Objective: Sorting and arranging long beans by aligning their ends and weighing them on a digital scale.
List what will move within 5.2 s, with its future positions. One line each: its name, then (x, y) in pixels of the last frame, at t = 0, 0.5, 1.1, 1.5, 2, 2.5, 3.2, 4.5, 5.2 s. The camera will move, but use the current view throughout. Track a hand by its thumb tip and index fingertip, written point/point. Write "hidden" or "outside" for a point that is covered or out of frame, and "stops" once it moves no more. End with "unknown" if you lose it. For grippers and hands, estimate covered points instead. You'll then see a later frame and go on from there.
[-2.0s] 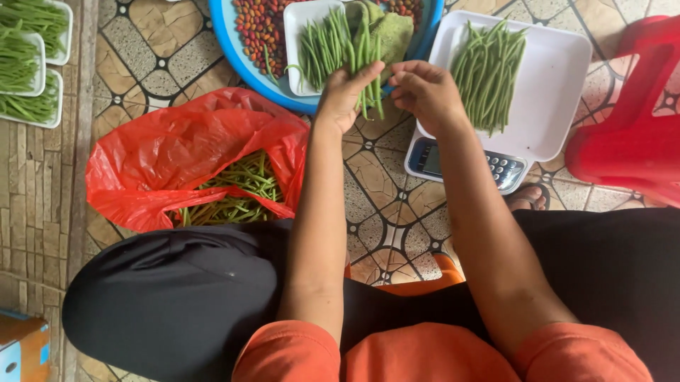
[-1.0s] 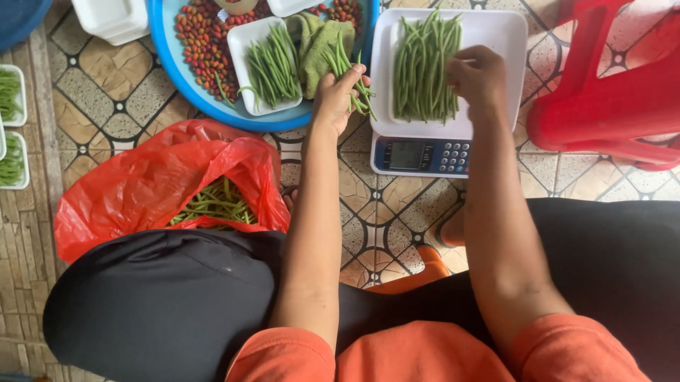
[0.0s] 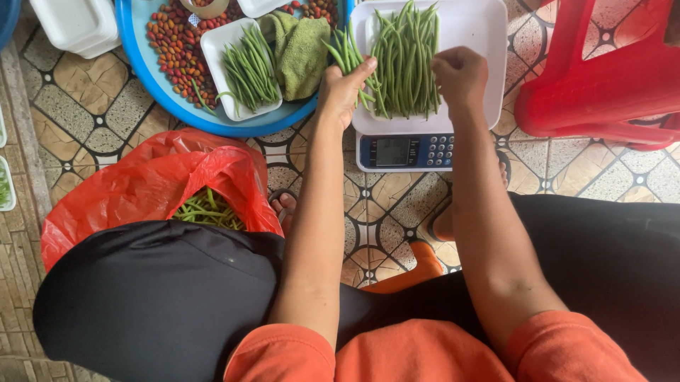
handful of green beans: (354, 66) (379, 63) (380, 68) (369, 56) (384, 49) (373, 46) (372, 46) (403, 33) (311, 115)
single green bean: hidden hidden (406, 56) (451, 42) (419, 66) hidden hidden hidden hidden
left hand: (377, 63)/(365, 64) (396, 56)/(393, 63) (407, 80)/(398, 75) (393, 59)/(389, 66) (403, 70)/(393, 71) (383, 52)/(386, 61) (388, 46)/(381, 53) (231, 59)/(224, 38) (278, 86)/(269, 94)
right hand: (436, 62)/(433, 60) (399, 63)/(402, 62) (410, 57)/(412, 54) (444, 43)/(444, 40) (420, 70)/(421, 70) (434, 49)/(431, 50) (433, 44)/(429, 39) outside/(396, 3) (301, 104)/(304, 102)

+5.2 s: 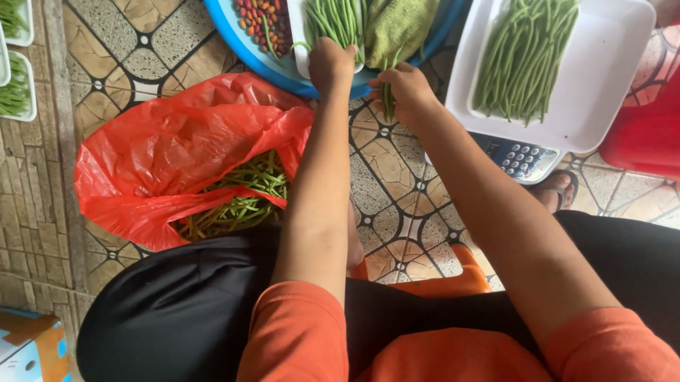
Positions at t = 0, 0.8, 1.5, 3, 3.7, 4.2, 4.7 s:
handful of green beans: (388, 90) (350, 35) (389, 54) (390, 55) (390, 52) (398, 53) (395, 52)
left hand: (354, 46)/(339, 54) (351, 55)/(348, 61) (360, 35)/(340, 35) (339, 46)/(338, 50) (359, 72)/(361, 64) (334, 59)/(326, 60) (320, 50)/(320, 52)
right hand: (382, 75)/(384, 73) (348, 25)/(347, 30) (390, 47)/(380, 48) (388, 53)/(382, 44) (384, 43)/(375, 32) (395, 47)/(390, 36) (393, 49)/(386, 37)

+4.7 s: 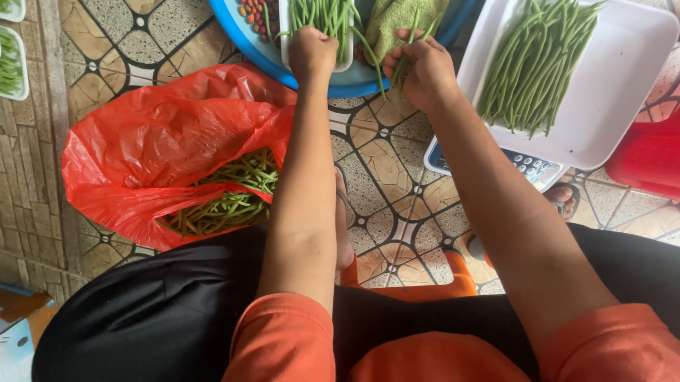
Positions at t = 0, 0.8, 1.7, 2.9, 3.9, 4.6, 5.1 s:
handful of green beans: (407, 51) (396, 48) (393, 45) (404, 56) (404, 53) (398, 55) (407, 38)
left hand: (328, 42)/(328, 45) (347, 59)/(338, 56) (362, 72)/(362, 70) (341, 46)/(314, 33) (291, 34)/(301, 38) (345, 58)/(344, 60) (382, 53)/(378, 59)
right hand: (404, 48)/(398, 35) (412, 30)/(395, 19) (387, 40)/(389, 37) (388, 52)/(392, 42) (397, 45)/(394, 39) (389, 45)/(387, 40) (397, 26)/(393, 25)

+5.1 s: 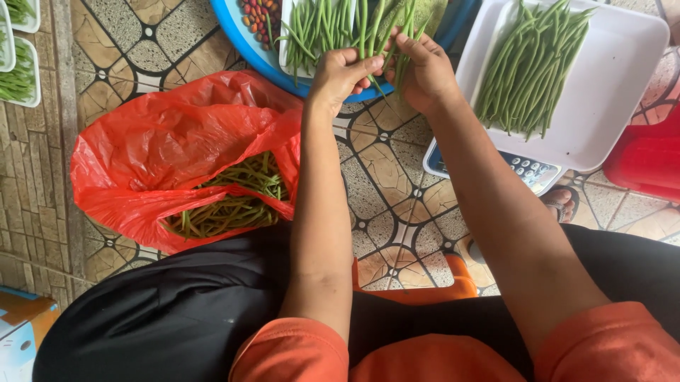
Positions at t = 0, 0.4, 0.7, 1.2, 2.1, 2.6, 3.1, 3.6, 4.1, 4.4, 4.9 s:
single green bean: hidden hidden hidden hidden hidden hidden hidden (320, 50) (317, 43) (322, 42) (302, 45)
left hand: (382, 62)/(378, 68) (366, 53)/(367, 59) (339, 35)/(341, 62) (380, 39)/(369, 27) (330, 47)/(326, 51) (352, 45)/(327, 41) (313, 49)/(304, 46) (328, 54)/(312, 44) (316, 48)/(303, 22) (315, 47)/(311, 23) (300, 37)/(285, 5)
right hand: (396, 37)/(391, 36) (401, 33)/(390, 27) (400, 35)/(388, 24) (413, 27)/(408, 21) (410, 39)/(404, 27) (416, 28)/(401, 27) stops

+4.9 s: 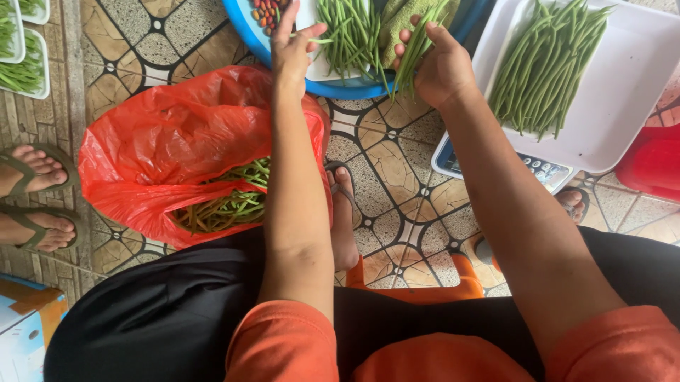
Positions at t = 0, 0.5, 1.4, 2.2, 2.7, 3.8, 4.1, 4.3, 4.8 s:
left hand: (309, 31)/outside (305, 35)/outside (355, 37)/(323, 39) (329, 32)/(303, 21) (323, 42)/(317, 49) (338, 13)/(342, 11) (347, 9)/(347, 6) (357, 16)/(352, 4) outside/(359, 1)
right hand: (428, 23)/(414, 20) (433, 22)/(419, 18) (431, 31)/(417, 26) (427, 34)/(413, 30) (426, 32)/(412, 29) (425, 34)/(411, 29) (427, 33)/(413, 28) (431, 37)/(416, 31) (434, 38)/(422, 33)

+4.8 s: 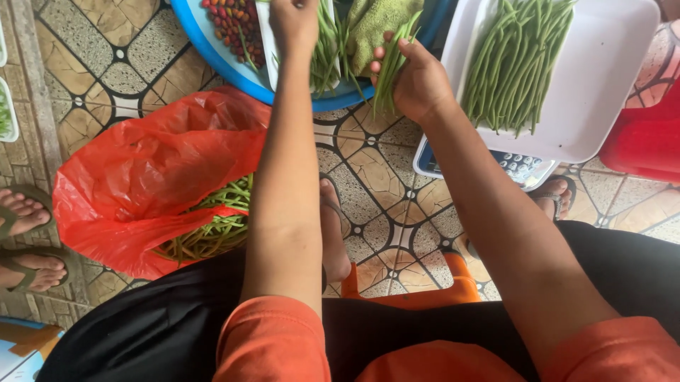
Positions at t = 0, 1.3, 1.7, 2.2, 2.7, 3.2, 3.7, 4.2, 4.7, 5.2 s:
handful of green beans: (391, 64) (397, 63) (393, 64) (391, 62) (388, 61) (400, 75) (401, 76) (398, 78) (391, 76) hidden
small bunch of green beans: hidden hidden (263, 10) (250, 12) (275, 33) (352, 80) (349, 64) (299, 24) hidden hidden
left hand: (326, 2)/(325, 8) outside/(298, 11) (269, 15)/(266, 21) (268, 18)/(265, 20) outside (351, 42)/(354, 37) (351, 35)/(359, 27) (303, 32)/(289, 24) (334, 45)/(291, 32) (314, 46)/(305, 37)
right hand: (402, 41)/(389, 38) (405, 40)/(392, 34) (403, 40)/(389, 33) (401, 37)/(386, 30) (400, 36)/(384, 26) (415, 40)/(399, 30) (407, 50)/(394, 37) (404, 54)/(392, 45) (395, 52)/(386, 44) outside

